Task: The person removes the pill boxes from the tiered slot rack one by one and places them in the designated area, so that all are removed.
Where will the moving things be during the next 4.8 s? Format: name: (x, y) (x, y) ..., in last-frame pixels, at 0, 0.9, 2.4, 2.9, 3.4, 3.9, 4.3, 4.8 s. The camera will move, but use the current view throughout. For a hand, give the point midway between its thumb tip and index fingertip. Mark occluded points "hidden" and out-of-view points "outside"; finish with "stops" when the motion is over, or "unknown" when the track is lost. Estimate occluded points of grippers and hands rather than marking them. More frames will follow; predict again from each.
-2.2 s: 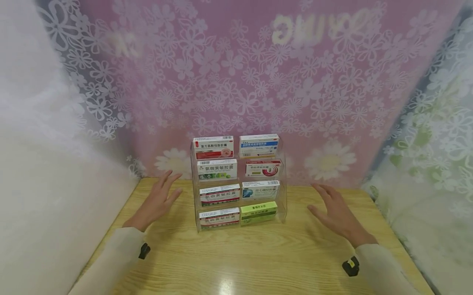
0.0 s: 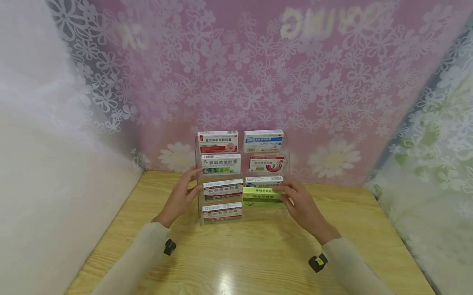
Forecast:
lime green pill box: (262, 197) (236, 243) stops
white, magenta and green pill box: (222, 212) (222, 212) (222, 212) (222, 212) (232, 203) (257, 206) (272, 218) (279, 242)
right hand: (280, 194) (254, 230) (241, 204) (239, 207) (252, 198) (278, 201) (292, 211) (298, 229)

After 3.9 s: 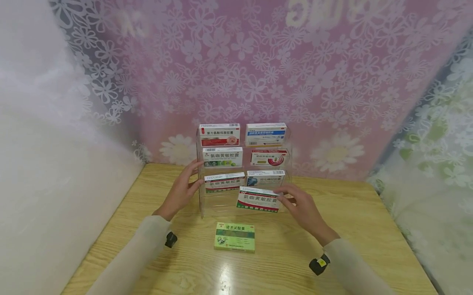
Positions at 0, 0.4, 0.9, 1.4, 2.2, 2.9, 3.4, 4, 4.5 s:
white, magenta and green pill box: (259, 200) (273, 212) (280, 235) (276, 240) stops
white pill box with blue head picture: (265, 179) (265, 179) (265, 179) (265, 179) (265, 179) (263, 180) (266, 172) (301, 188) (322, 223)
right hand: (280, 195) (293, 204) (299, 222) (293, 229) (290, 177) (276, 175) (283, 168) (317, 183) (335, 211)

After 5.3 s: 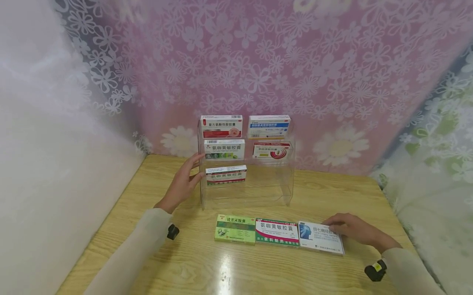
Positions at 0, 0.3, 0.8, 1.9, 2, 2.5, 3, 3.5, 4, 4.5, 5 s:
white, magenta and green pill box: (226, 175) (226, 175) (226, 175) (225, 175) (225, 175) (232, 169) (243, 205) (235, 248) (233, 255) stops
right hand: (330, 226) (328, 221) (300, 181) (241, 169) (241, 170) (250, 165) (262, 199) (254, 237) (250, 246) (245, 252) (247, 251)

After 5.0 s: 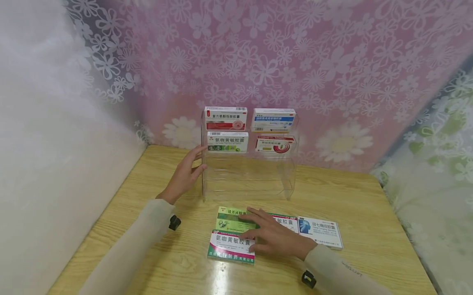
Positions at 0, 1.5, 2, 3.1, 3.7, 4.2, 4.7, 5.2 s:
white pill box with red swirl: (274, 144) (271, 145) (268, 139) (276, 226) (280, 253) (278, 251) stops
right hand: (247, 242) (279, 143) (278, 135) (285, 217) (285, 240) (281, 242) (276, 244) (276, 182)

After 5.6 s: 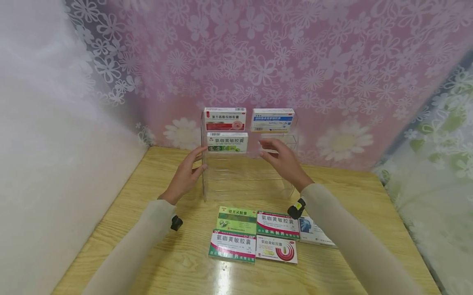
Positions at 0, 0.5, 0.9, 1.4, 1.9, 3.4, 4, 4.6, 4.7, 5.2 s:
white pill box with green picture strip: (228, 143) (228, 143) (225, 144) (246, 133) (295, 151) (364, 232) (363, 235) stops
right hand: (264, 146) (250, 137) (248, 137) (270, 127) (319, 143) (380, 220) (379, 222) (361, 175) (351, 162) (309, 118)

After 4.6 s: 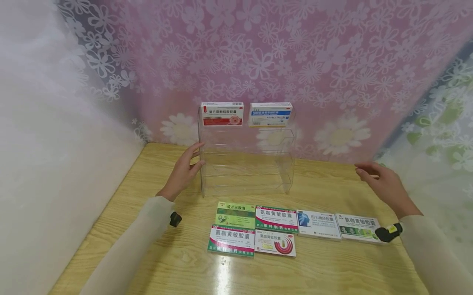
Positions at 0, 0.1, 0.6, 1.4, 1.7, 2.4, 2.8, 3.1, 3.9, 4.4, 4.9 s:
white pill box with blue stripe: (271, 115) (271, 115) (271, 115) (271, 109) (283, 95) (319, 141) (321, 174) (318, 212) (324, 251) (320, 251) (320, 251)
right hand: (359, 168) (349, 156) (307, 112) (292, 101) (308, 89) (345, 136) (346, 169) (340, 200) (342, 237) (341, 238) (344, 225)

